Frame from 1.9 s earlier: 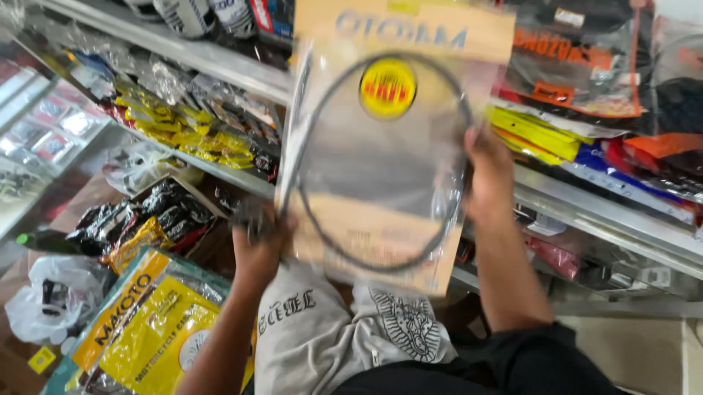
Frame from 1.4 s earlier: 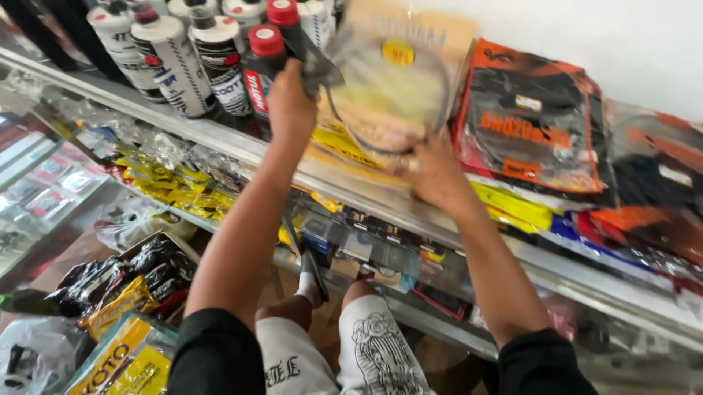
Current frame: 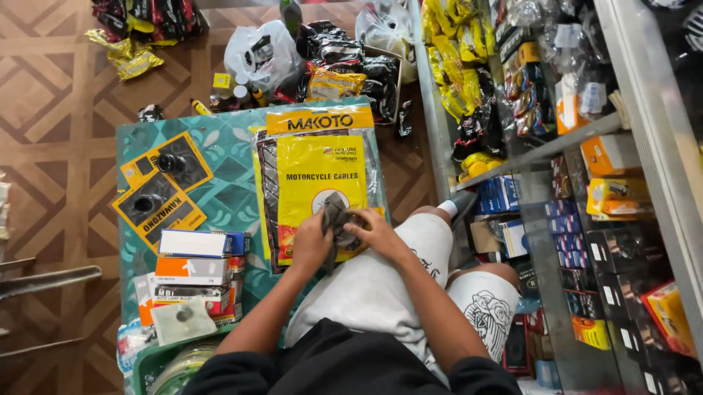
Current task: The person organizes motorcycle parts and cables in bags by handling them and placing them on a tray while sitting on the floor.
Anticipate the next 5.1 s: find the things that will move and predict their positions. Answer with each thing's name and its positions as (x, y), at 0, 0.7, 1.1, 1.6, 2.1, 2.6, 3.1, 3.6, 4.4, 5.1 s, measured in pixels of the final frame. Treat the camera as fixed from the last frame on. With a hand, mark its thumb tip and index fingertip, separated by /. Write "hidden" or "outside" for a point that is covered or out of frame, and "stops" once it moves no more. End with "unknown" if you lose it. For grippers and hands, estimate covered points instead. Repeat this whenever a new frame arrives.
grey cleaning rag: (337, 225) (351, 196) (333, 203) (353, 201) (367, 208) (354, 192) (355, 207) (354, 212) (313, 193) (317, 196)
yellow motorcycle cables package: (322, 195) (322, 195) (322, 195) (322, 195) (322, 195) (322, 195) (322, 195) (322, 195) (322, 195) (338, 176)
left hand: (333, 226)/(324, 211) (335, 205)/(334, 184) (324, 201)/(343, 191) (345, 207)/(354, 197) (337, 201)/(355, 204) (343, 199)/(343, 203) (348, 218)/(345, 192) (347, 212)/(346, 199) (311, 206)/(311, 180) (308, 222)/(301, 187)
right hand: (347, 227)/(350, 215) (367, 212)/(363, 192) (353, 233)/(338, 211) (361, 211)/(368, 194) (402, 188)/(393, 178) (377, 197)/(383, 179) (370, 219)/(367, 190) (370, 214)/(373, 198) (369, 189)/(370, 180) (368, 195)/(378, 182)

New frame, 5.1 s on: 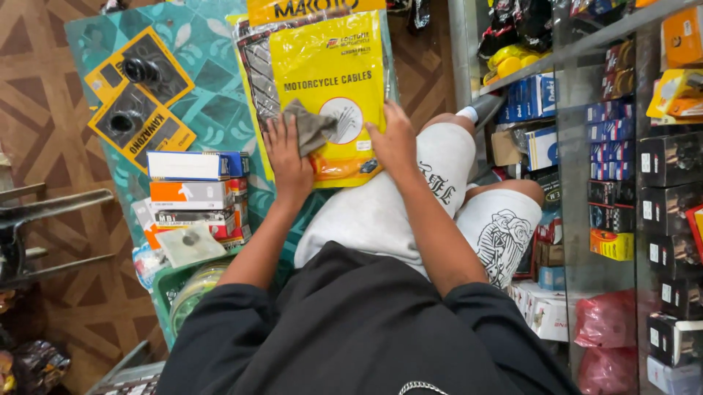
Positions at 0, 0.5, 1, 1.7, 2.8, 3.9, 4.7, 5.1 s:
grey cleaning rag: (309, 126) (293, 105) (369, 141) (365, 91) (456, 155) (329, 75) (357, 92) (426, 185)
yellow motorcycle cables package: (332, 101) (358, 156) (381, 145) (384, 164) (385, 156) (402, 155) (386, 163) (381, 157)
left hand: (301, 157)/(289, 116) (290, 127)/(281, 95) (365, 168)/(375, 143) (375, 114)/(364, 86) (460, 180)/(470, 146) (339, 123)/(328, 93) (374, 126)/(361, 93) (431, 228)/(438, 188)
right hand: (368, 124)/(379, 107) (401, 151)/(393, 132) (417, 170)/(423, 152) (420, 179)/(422, 155) (441, 160)/(426, 146) (431, 175)/(429, 149) (430, 165)/(421, 153) (462, 158)/(433, 154)

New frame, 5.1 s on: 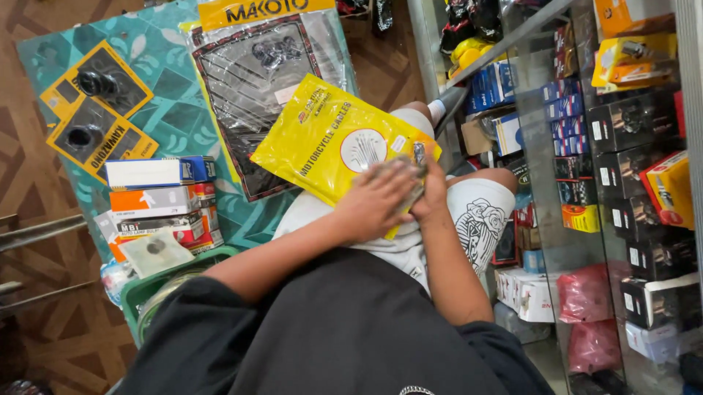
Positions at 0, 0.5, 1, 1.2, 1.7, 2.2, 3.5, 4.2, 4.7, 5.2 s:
grey cleaning rag: (402, 176) (367, 116) (299, 132) (290, 132) (267, 131) (296, 97) (445, 158) (394, 124) (390, 180) (305, 141)
yellow motorcycle cables package: (346, 151) (350, 159) (367, 147) (326, 177) (366, 159) (349, 172) (347, 163) (351, 158) (348, 159) (358, 159)
left hand: (410, 219)/(414, 178) (382, 138)/(377, 109) (304, 158)/(308, 137) (263, 124)/(275, 133) (299, 151)/(297, 127) (308, 114)/(293, 85) (426, 190)/(443, 153) (389, 161)/(397, 128) (381, 228)/(398, 190) (322, 179)/(316, 147)
right hand: (436, 147)/(408, 145) (405, 164)/(397, 147) (408, 172)/(405, 147) (397, 228)/(376, 199) (460, 145)/(421, 102) (407, 172)/(407, 148) (431, 174)/(417, 151) (414, 165)/(409, 145) (420, 159)/(398, 152) (408, 177)/(407, 150)

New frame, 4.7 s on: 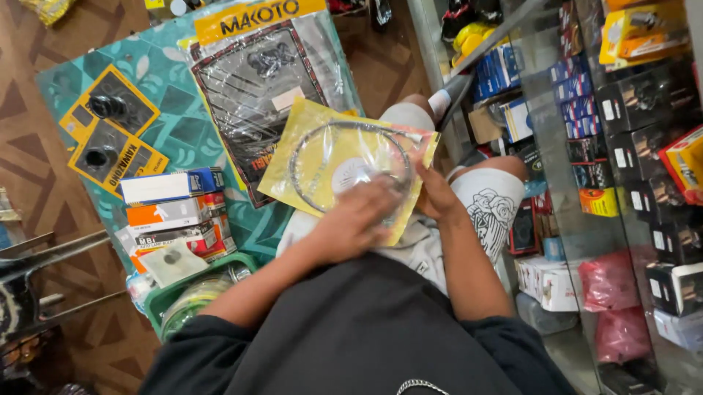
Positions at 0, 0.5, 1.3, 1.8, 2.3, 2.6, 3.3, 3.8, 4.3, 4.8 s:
grey cleaning rag: (387, 187) (302, 155) outside (462, 85) (306, 93) (297, 97) (312, 121) (339, 106) (413, 110) (303, 97)
yellow motorcycle cables package: (346, 168) (355, 168) outside outside hidden hidden hidden hidden hidden hidden
black and clear cable package with red patterned border: (258, 104) (258, 104) (258, 104) (258, 104) (258, 104) (311, 127) (336, 134) (364, 160) stops
left hand: (383, 235)/(396, 197) (322, 190)/(313, 159) outside (447, 98)/(448, 74) (307, 133)/(306, 101) (304, 130)/(303, 98) (318, 147)/(306, 113) (351, 135)/(336, 105) (419, 135)/(420, 109) (310, 122)/(303, 97)
right hand: (418, 161)/(396, 156) (407, 181)/(404, 154) outside outside (556, 92)/(542, 54) (364, 144)/(374, 116) (419, 178)/(380, 149) (414, 166)/(412, 149) stops

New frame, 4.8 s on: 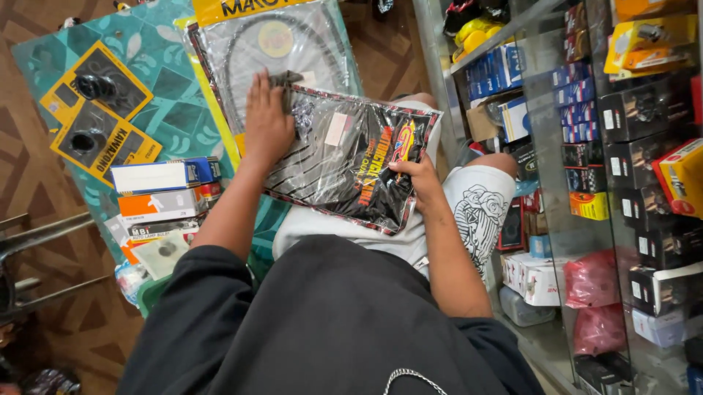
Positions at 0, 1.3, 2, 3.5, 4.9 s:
grey cleaning rag: (283, 86) (434, 129) (411, 133) (398, 182) (375, 109)
black and clear cable package with red patterned border: (341, 157) (339, 160) (336, 164) (334, 138) (347, 153)
left hand: (289, 111)/(283, 85) (431, 153)/(431, 119) (423, 169)/(421, 133) (393, 213)/(395, 172) (384, 145)/(372, 107)
right hand: (393, 165)/(392, 148) (435, 142)/(413, 130) (454, 137)/(415, 133) (418, 136)/(398, 131) (417, 137)/(392, 139)

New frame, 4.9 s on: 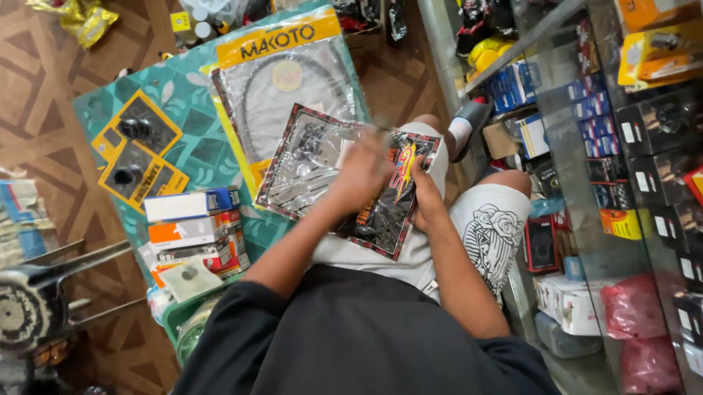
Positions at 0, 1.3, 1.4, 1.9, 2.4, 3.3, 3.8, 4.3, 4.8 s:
grey cleaning rag: (377, 134) (292, 124) (277, 135) (296, 118) (326, 146) (333, 131) (435, 168) (404, 155) (344, 203)
black and clear cable package with red patterned border: (349, 179) (304, 218) (316, 238) (359, 204) (358, 204) (353, 206) (350, 197) (348, 202) (358, 191)
left hand: (388, 167)/(374, 132) (279, 137)/(285, 125) (269, 143)/(280, 133) (289, 137)/(292, 122) (313, 170)/(319, 135) (338, 143)/(332, 123) (414, 166)/(427, 152) (413, 180)/(413, 152) (342, 222)/(346, 191)
right hand: (420, 158)/(397, 160) (413, 273)/(387, 237) (399, 261)/(385, 241) (457, 232)/(440, 164) (424, 207)/(422, 186) (419, 207)/(413, 186) (416, 209)/(413, 186) (451, 180)/(419, 168) (411, 190)/(412, 172)

